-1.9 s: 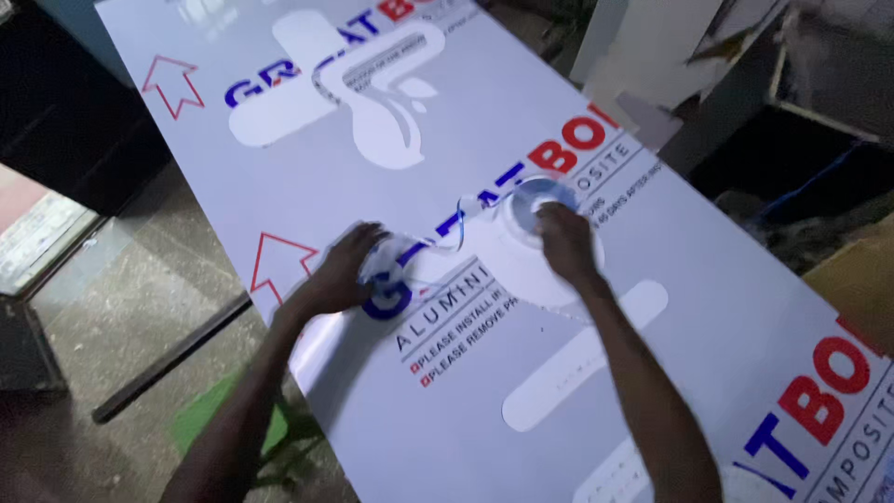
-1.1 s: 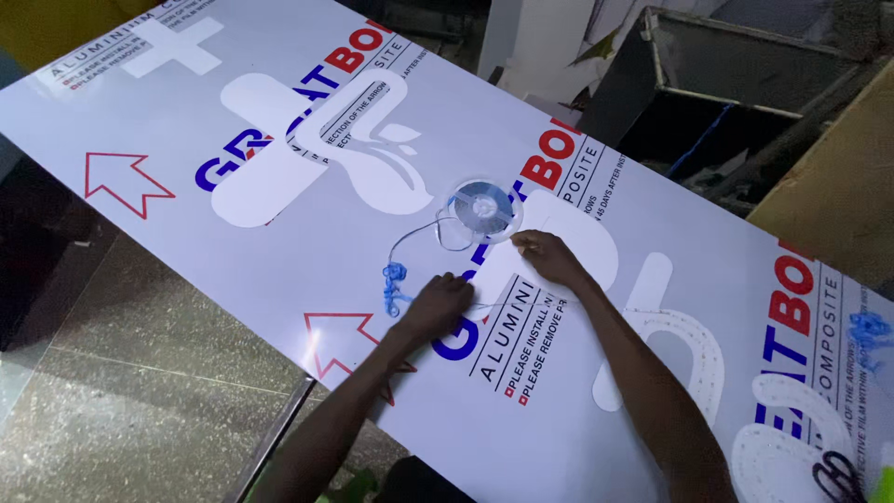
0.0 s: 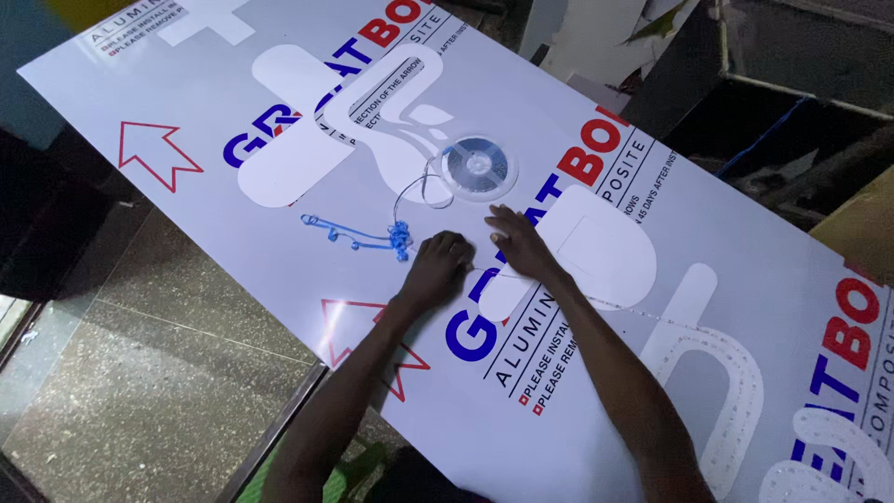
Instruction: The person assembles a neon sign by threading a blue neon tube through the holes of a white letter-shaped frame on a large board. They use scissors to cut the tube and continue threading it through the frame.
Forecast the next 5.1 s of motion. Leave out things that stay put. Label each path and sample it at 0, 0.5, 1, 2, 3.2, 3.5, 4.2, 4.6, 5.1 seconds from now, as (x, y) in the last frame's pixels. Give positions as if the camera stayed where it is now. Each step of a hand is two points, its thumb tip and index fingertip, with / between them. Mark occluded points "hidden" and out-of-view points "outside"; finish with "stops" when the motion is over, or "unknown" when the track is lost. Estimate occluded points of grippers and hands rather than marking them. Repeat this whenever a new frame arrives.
white LED strip: (483, 271) (490, 270) (512, 273) (549, 283) (656, 317) (680, 323) stops
left hand: (469, 268)/(471, 257) (465, 272)/(462, 267) (462, 257)/(459, 257) (421, 222)/(412, 223) (625, 317)/(622, 304) (655, 325)/(651, 308) (672, 306)/(652, 306) (677, 312)/(654, 314) (675, 316)/(652, 319)
right hand: (490, 234)/(482, 220) (523, 285)/(516, 272) (556, 293)/(556, 283) (707, 311)/(709, 298) (747, 338)/(735, 333) (750, 349)/(737, 341) (739, 347)/(730, 338) (733, 351)/(720, 337) (718, 358)/(709, 333)

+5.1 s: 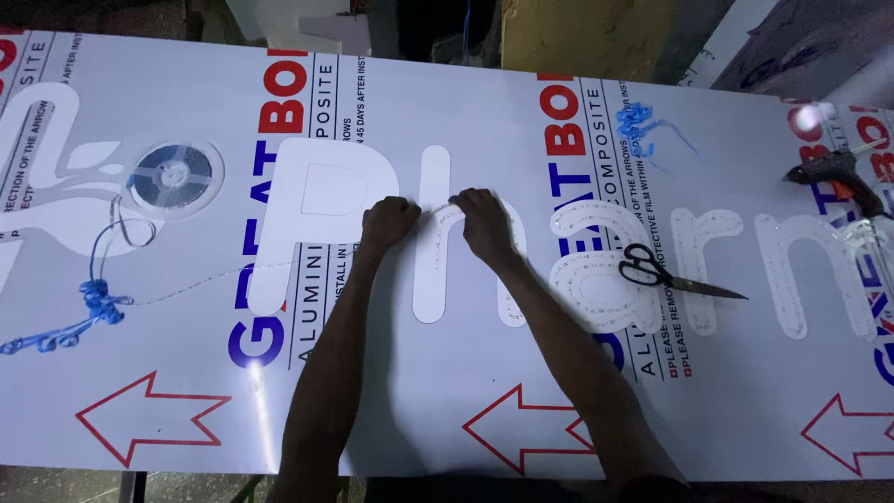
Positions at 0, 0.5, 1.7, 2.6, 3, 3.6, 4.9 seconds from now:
white LED strip: (433, 211) (426, 213) (426, 221) (425, 215) (424, 212) (432, 202) (434, 192)
left hand: (418, 207)/(410, 221) (410, 215)/(406, 212) (402, 231)/(403, 219) (401, 223)/(407, 216) (410, 211)/(412, 207) (430, 195)/(427, 188) (426, 170)/(428, 165)
right hand: (469, 220)/(451, 204) (463, 219)/(445, 207) (461, 220)/(445, 211) (454, 213)/(438, 205) (446, 212)/(434, 213) stops

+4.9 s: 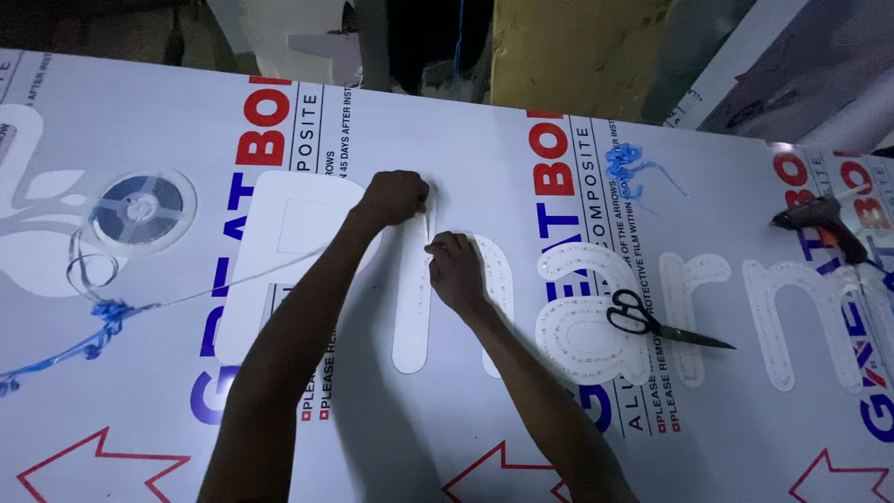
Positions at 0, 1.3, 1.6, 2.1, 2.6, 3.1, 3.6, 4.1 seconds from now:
white LED strip: (427, 228) (430, 200) (429, 195) (425, 187) (430, 185) (424, 180) stops
left hand: (420, 204)/(422, 199) (433, 182)/(428, 180) (434, 177)/(425, 177) (434, 172)/(423, 176) (432, 173)/(415, 170) (426, 175)/(422, 175) (423, 172)/(414, 176) (415, 174)/(409, 183)
right hand: (436, 256)/(426, 252) (424, 249)/(418, 227) (404, 242)/(417, 212) (421, 210)/(421, 199) (433, 197)/(429, 192) (438, 195)/(427, 187) (423, 182)/(427, 180) (428, 181)/(425, 180)

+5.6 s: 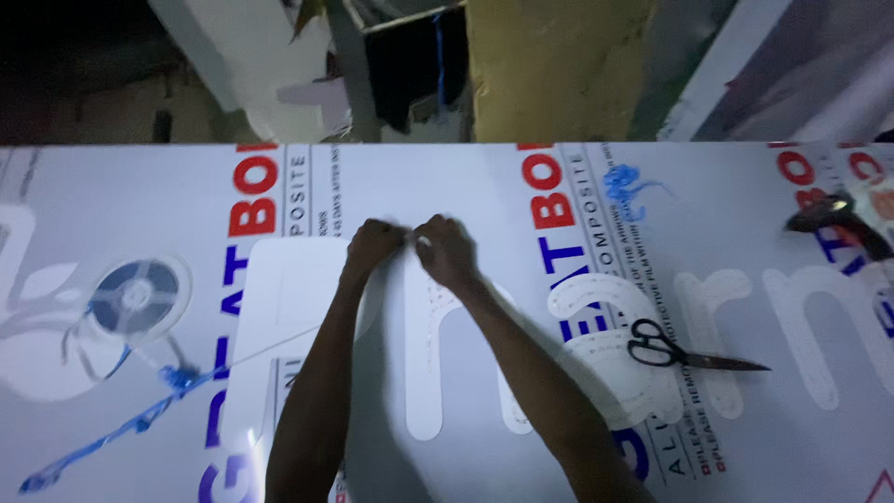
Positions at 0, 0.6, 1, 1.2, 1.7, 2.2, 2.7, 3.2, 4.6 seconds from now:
white LED strip: (411, 238) (412, 249) (414, 246) (411, 250) (414, 255) (413, 259) (416, 273) (418, 299) (416, 311)
left hand: (400, 230)/(397, 242) (409, 243)/(401, 264) (411, 257)/(405, 277) (409, 266)/(404, 267) (409, 277)/(405, 257) (413, 284)/(409, 264) (408, 305)/(410, 285) (416, 335)/(416, 315) (414, 349)/(413, 327)
right hand: (419, 239)/(416, 238) (418, 237)/(414, 232) (422, 238)/(414, 231) (419, 241)/(416, 234) (421, 232)/(418, 236) (416, 240)/(416, 238) (416, 238)/(411, 234) (416, 243)/(407, 242) (431, 288)/(407, 264)

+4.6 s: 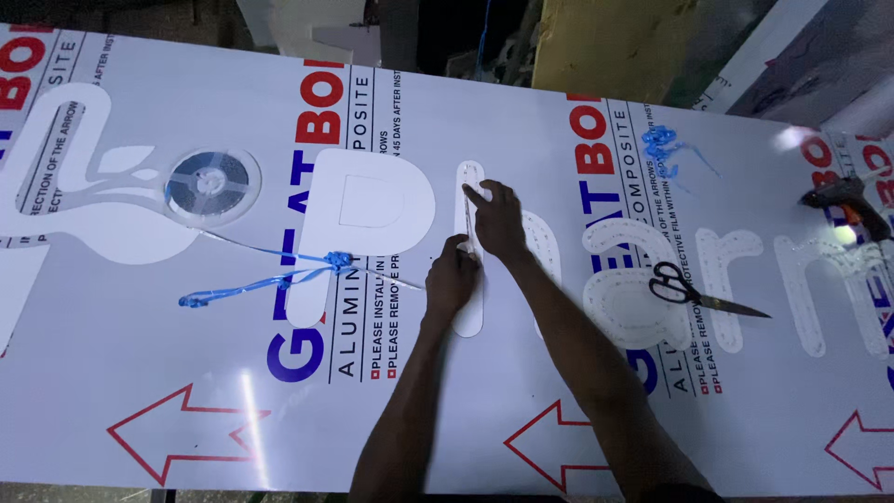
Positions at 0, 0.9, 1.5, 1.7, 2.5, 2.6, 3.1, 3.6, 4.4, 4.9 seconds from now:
white LED strip: (468, 229) (468, 247) (470, 257) (469, 260) (476, 255) (475, 258) (476, 290) (468, 254) (477, 224) (484, 219)
left hand: (467, 258)/(466, 241) (472, 291)/(462, 277) (469, 314)/(469, 289) (472, 316)/(469, 293) (466, 306)/(460, 287) (473, 316)/(466, 293) (453, 363)/(453, 334) (440, 212)/(455, 194) (450, 186)/(466, 175) (451, 188)/(466, 173)
right hand: (479, 213)/(462, 187) (479, 213)/(467, 190) (480, 215)/(467, 193) (481, 215)/(467, 198) (470, 278)/(472, 258) (463, 281)/(463, 264) (465, 290)/(464, 294) (468, 270)/(472, 252) (472, 253)/(467, 240) (471, 239)/(465, 229)

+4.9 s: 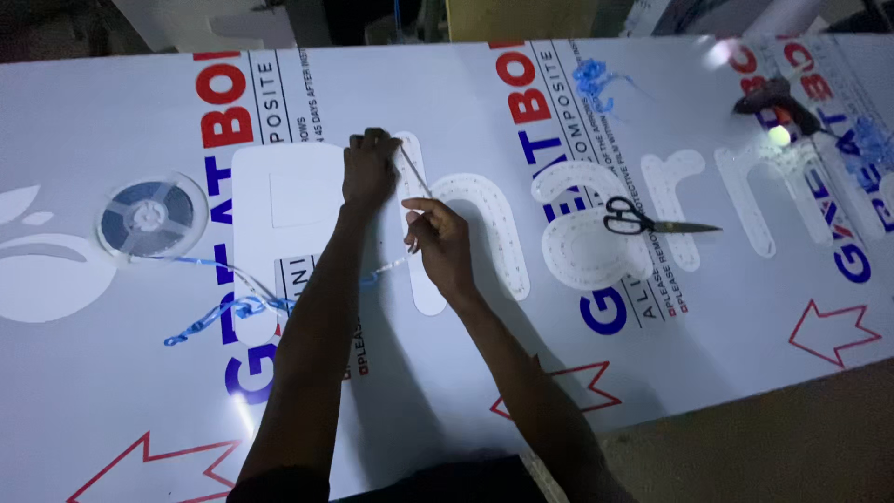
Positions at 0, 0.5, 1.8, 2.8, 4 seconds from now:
white LED strip: (425, 190) (414, 214) (408, 223) (409, 229) (415, 244)
left hand: (386, 164)/(399, 145) (387, 153)/(397, 147) (392, 152)/(394, 146) (393, 155)/(395, 146) (413, 239)/(408, 210)
right hand: (411, 214)/(403, 204) (415, 259)/(413, 237) (414, 272)/(408, 250) stops

